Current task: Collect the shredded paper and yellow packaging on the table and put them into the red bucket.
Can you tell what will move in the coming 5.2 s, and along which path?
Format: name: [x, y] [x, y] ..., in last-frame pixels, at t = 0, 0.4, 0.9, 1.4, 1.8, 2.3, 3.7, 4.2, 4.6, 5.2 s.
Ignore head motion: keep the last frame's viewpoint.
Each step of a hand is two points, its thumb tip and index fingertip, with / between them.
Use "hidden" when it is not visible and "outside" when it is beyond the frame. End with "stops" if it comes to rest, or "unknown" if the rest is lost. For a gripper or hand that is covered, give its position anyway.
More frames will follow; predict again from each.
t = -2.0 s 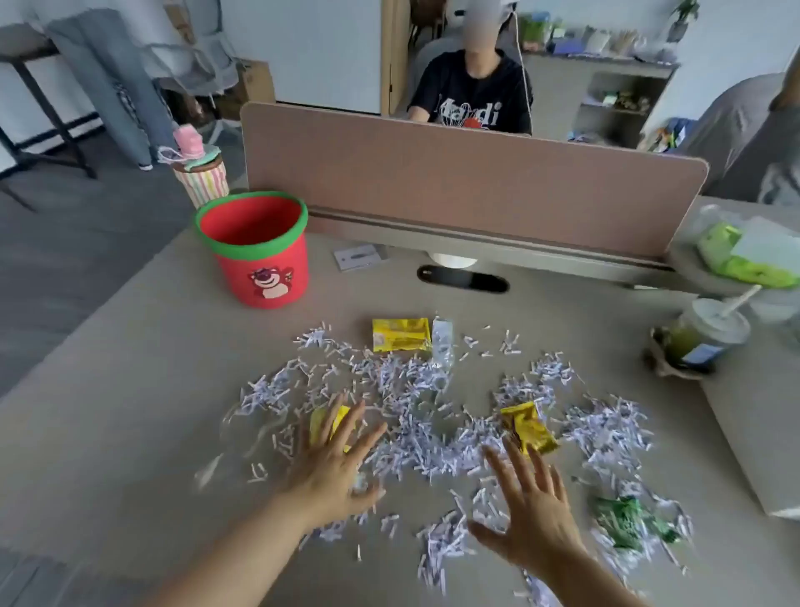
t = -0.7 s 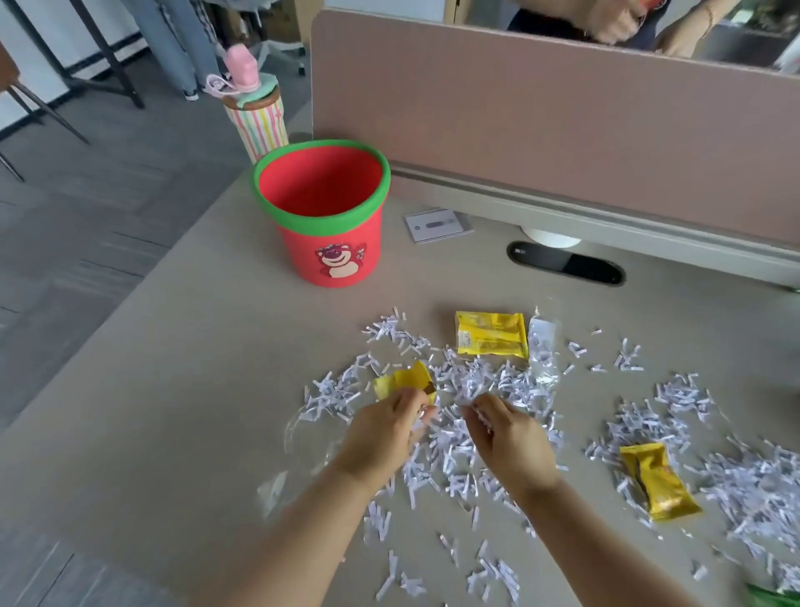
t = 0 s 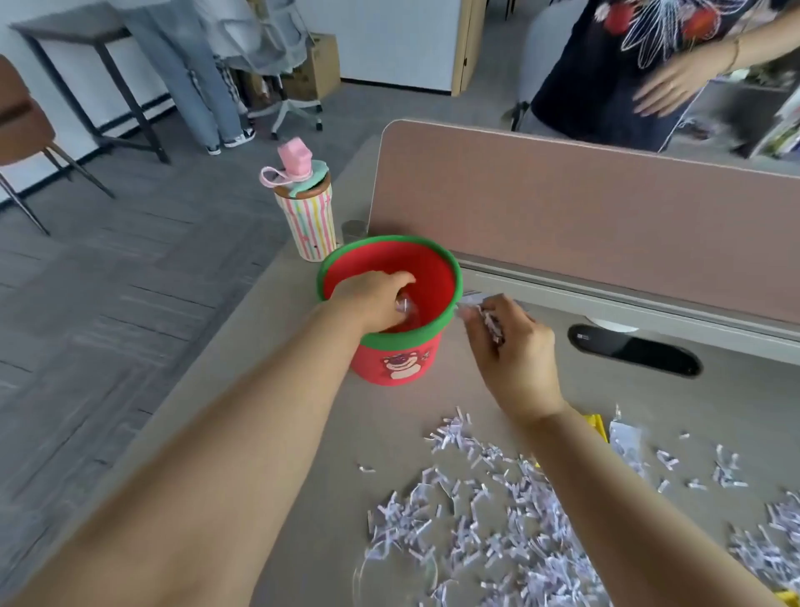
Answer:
yellow snack wrapper: [431, 388] [396, 316] [396, 316] [396, 316] [396, 316] hidden hidden hidden hidden hidden
shredded white paper: [490, 323] [421, 225] [364, 362] [496, 567] [496, 567] [444, 515] [480, 453] [493, 421] [408, 430] [456, 588]
left hand: [412, 308]/[411, 279] [398, 326]/[359, 337] [341, 411]/[344, 396] [326, 442]/[323, 420] [365, 498]/[359, 455] outside/[423, 483] [383, 484]/[343, 482] [397, 367]/[347, 361] [352, 455]/[340, 431] [331, 435]/[324, 403]
right hand: [467, 306]/[478, 322] [405, 204]/[414, 223] [350, 337]/[357, 322] [369, 369]/[358, 355] [464, 485]/[448, 460] [455, 598]/[471, 477] [449, 467]/[462, 468] [467, 430]/[482, 445] [383, 368]/[406, 407] [329, 359]/[336, 346]

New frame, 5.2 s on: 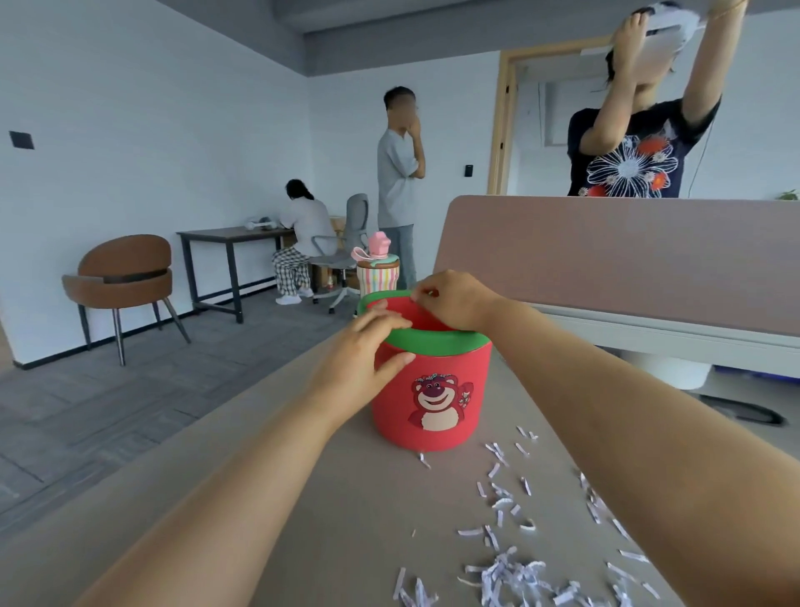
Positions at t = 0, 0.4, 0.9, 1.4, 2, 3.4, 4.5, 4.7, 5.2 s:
shredded white paper: [512, 569] [512, 569] [512, 569] [516, 585] [514, 547] outside [709, 599] [680, 572] [662, 488]
left hand: [410, 349]/[408, 319] [417, 440]/[418, 391] [465, 515]/[447, 456] outside/[464, 509] [506, 556]/[484, 471] outside/[663, 542] outside/[673, 526] outside/[675, 517] [598, 480]/[569, 510]
right hand: [414, 289]/[415, 299] [483, 332]/[466, 323] [529, 474]/[536, 426] [504, 506]/[481, 487] [508, 453]/[499, 429] outside/[705, 544] outside/[729, 529] outside/[667, 528] [649, 479]/[677, 496]

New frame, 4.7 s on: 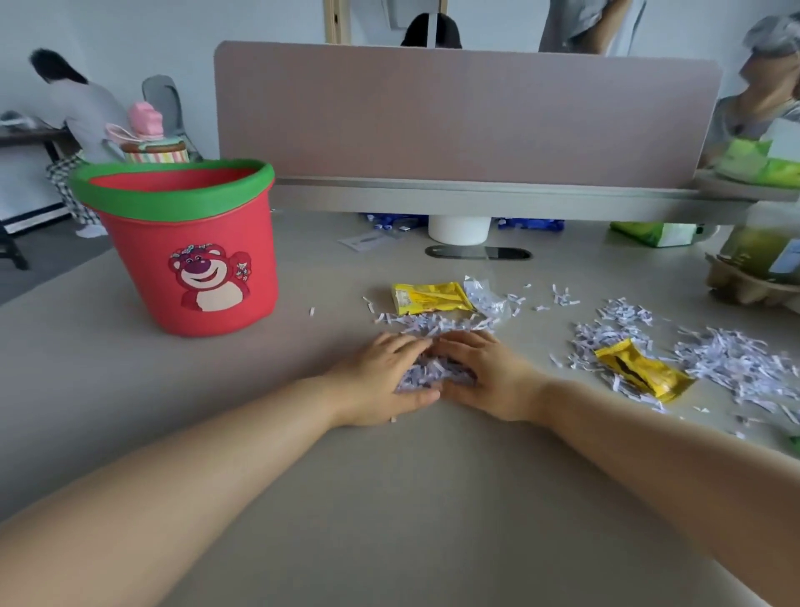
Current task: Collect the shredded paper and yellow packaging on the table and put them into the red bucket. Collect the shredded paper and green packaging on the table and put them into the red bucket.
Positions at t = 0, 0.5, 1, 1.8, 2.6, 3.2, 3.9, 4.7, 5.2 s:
shredded white paper: [430, 369] [405, 306] [146, 37] [292, 337] [292, 337] [292, 337] [379, 392] [415, 378] [503, 375]
left hand: [444, 393]/[429, 332] [357, 313]/[325, 342] [140, 33]/[123, 81] [137, 147]/[149, 153] [131, 151]/[137, 155] [243, 377]/[230, 332] [359, 411]/[345, 339] [318, 452]/[298, 368] [526, 403]/[504, 333]
right hand: [428, 387]/[423, 341] [394, 301]/[417, 310] [207, 68]/[228, 96] [183, 145]/[167, 146] [178, 135]/[190, 153] [289, 301]/[275, 281] [397, 367]/[377, 362] [455, 380]/[456, 346] [678, 391]/[672, 359]

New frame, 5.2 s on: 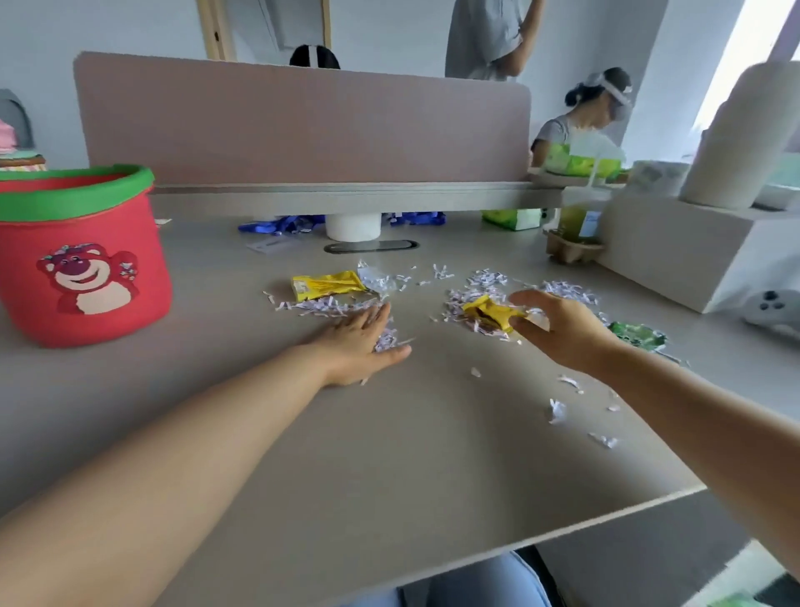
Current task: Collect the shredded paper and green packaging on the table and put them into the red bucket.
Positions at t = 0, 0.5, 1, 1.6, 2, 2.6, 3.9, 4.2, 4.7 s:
crumpled yellow snack wrapper: [492, 313] [492, 313] [492, 313] [492, 313] [482, 303] [454, 328] [24, 114] hidden hidden
green snack wrapper: [638, 334] [615, 326] [546, 310] [518, 306] [532, 308] [504, 322] [108, 81] [80, 85] [28, 105]
shredded white paper: [390, 333] [564, 300] [539, 347] [499, 338] [519, 341] [516, 303] [121, 146] [85, 150] [62, 165]
left hand: [407, 349]/[388, 300] [502, 409]/[487, 316] [470, 357]/[442, 302] [471, 362]/[444, 314] [485, 361]/[470, 287] [475, 337]/[465, 302] [53, 114]/[20, 133] [97, 175]/[71, 187] outside
right hand: [509, 318]/[506, 298] [589, 411]/[596, 332] [563, 422]/[539, 318] [500, 354]/[506, 295] [558, 329]/[578, 282] [491, 326]/[487, 303] [91, 87]/[102, 88] [56, 86]/[63, 86] outside/[21, 110]

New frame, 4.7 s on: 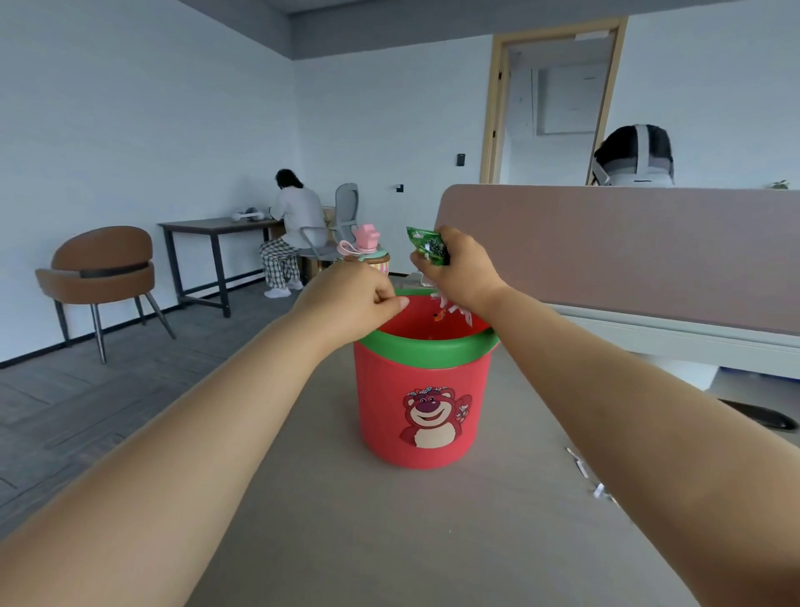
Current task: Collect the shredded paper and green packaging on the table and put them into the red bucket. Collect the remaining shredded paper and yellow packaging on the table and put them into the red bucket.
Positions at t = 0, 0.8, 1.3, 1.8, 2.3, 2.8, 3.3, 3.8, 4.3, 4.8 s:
flat yellow snack wrapper: [644, 463] [644, 463] [644, 463] [644, 463] [644, 463] [644, 463] [644, 463] [644, 463] [644, 463] [721, 492]
clear plastic wrapper: [717, 472] [717, 472] [717, 472] [717, 472] [717, 472] [717, 472] [717, 472] [717, 472] [717, 472] outside
shredded white paper: [450, 309] hidden hidden hidden outside outside outside outside outside outside
left hand: [407, 297]/[392, 311] [373, 302]/[371, 312] [377, 302]/[376, 313] [368, 433]/[354, 402] outside/[597, 529] outside outside outside outside outside
right hand: [411, 251]/[423, 250] [411, 295]/[420, 313] [426, 316]/[418, 307] [449, 305]/[429, 283] [759, 522]/[736, 477] outside outside outside outside outside

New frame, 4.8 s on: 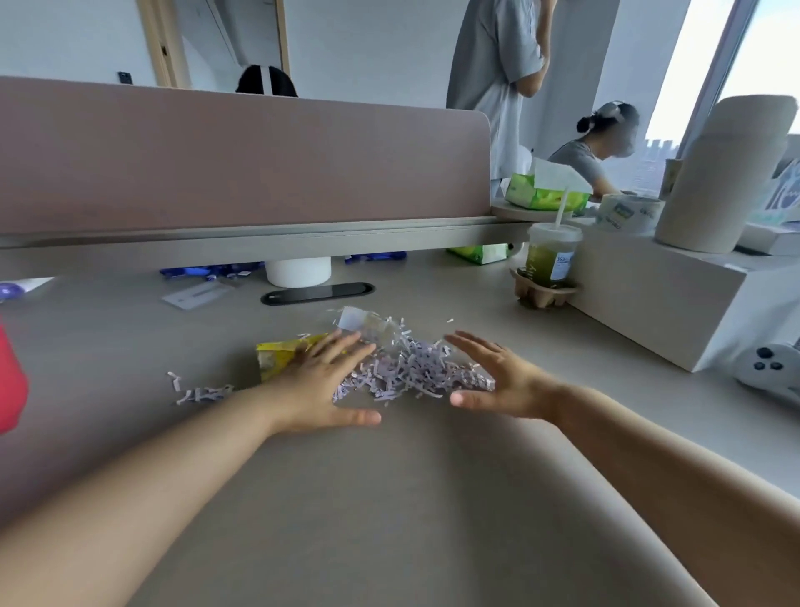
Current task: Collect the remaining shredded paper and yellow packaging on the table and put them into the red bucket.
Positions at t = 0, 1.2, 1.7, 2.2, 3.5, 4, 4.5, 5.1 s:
flat yellow snack wrapper: [285, 354] [323, 365] [246, 294] outside hidden hidden hidden hidden
clear plastic wrapper: [365, 324] [362, 351] [278, 301] [19, 172] outside hidden hidden hidden
shredded white paper: [412, 368] [368, 368] [289, 277] outside outside hidden hidden [287, 412]
left hand: [377, 423]/[374, 340] [317, 374]/[293, 378] [199, 304]/[160, 332] outside outside outside outside [34, 556]/outside
right hand: [447, 404]/[445, 333] [365, 370]/[383, 363] [274, 288]/[306, 295] outside/[27, 146] outside outside outside [61, 381]/[33, 358]

